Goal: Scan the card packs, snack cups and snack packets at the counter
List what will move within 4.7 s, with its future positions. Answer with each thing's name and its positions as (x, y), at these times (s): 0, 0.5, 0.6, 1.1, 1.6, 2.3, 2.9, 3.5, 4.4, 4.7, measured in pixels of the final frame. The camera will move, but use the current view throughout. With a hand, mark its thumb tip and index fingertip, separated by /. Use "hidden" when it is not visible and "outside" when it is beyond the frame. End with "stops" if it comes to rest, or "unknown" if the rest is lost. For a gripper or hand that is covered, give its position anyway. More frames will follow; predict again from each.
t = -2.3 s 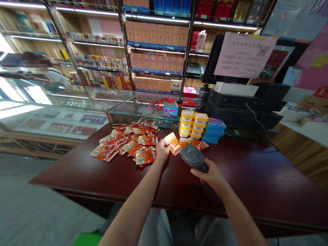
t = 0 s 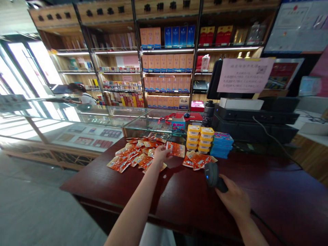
gray handheld barcode scanner: (213, 176) (207, 167) (204, 167) (199, 169) (212, 176) (215, 177) (215, 178) (213, 178) (198, 172) (198, 173)
orange snack packet: (175, 149) (174, 148) (175, 149) (176, 150) (183, 152) (194, 158) (189, 158) stops
orange snack packet: (138, 160) (138, 160) (138, 160) (138, 160) (138, 160) (138, 160) (134, 161) (151, 149) (178, 155) (178, 156)
left hand: (173, 148)/(169, 149) (181, 154)/(177, 152) (182, 155)/(179, 152) (183, 156)/(180, 152) (185, 157)/(181, 155) (193, 161)/(194, 157) (152, 162)/(137, 154) (156, 153)/(149, 147) (185, 162)/(180, 152) (185, 162)/(180, 152)
right hand: (219, 185)/(219, 176) (203, 177)/(206, 171) (200, 177)/(203, 172) (195, 181)/(197, 179) (219, 186)/(218, 176) (221, 185)/(221, 176) (220, 186)/(221, 178) (219, 186)/(219, 176) (195, 184)/(197, 180) (196, 185)/(197, 180)

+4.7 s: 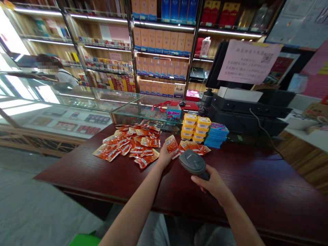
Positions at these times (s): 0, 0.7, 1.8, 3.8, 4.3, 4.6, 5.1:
gray handheld barcode scanner: (193, 164) (221, 157) (224, 151) hidden hidden hidden hidden
smartphone: hidden hidden hidden hidden hidden (154, 123) (164, 107)
left hand: (178, 152)/(174, 142) (170, 148)/(169, 141) (178, 146)/(177, 137) unknown
right hand: (191, 176)/(191, 171) (223, 165)/(225, 160) (220, 154)/(221, 142) unknown

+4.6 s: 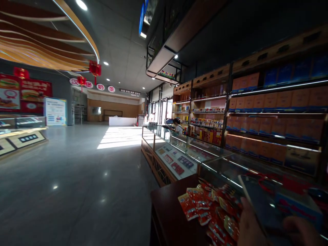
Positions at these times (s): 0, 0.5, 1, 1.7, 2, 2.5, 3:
smartphone: (261, 204) (284, 190) (299, 196) (295, 194) (291, 192) (293, 194) (295, 194)
left hand: (243, 195)/(267, 201) (265, 175)/(295, 184) (280, 179)/(311, 189) (277, 178)/(302, 185) (273, 175)/(296, 181) stops

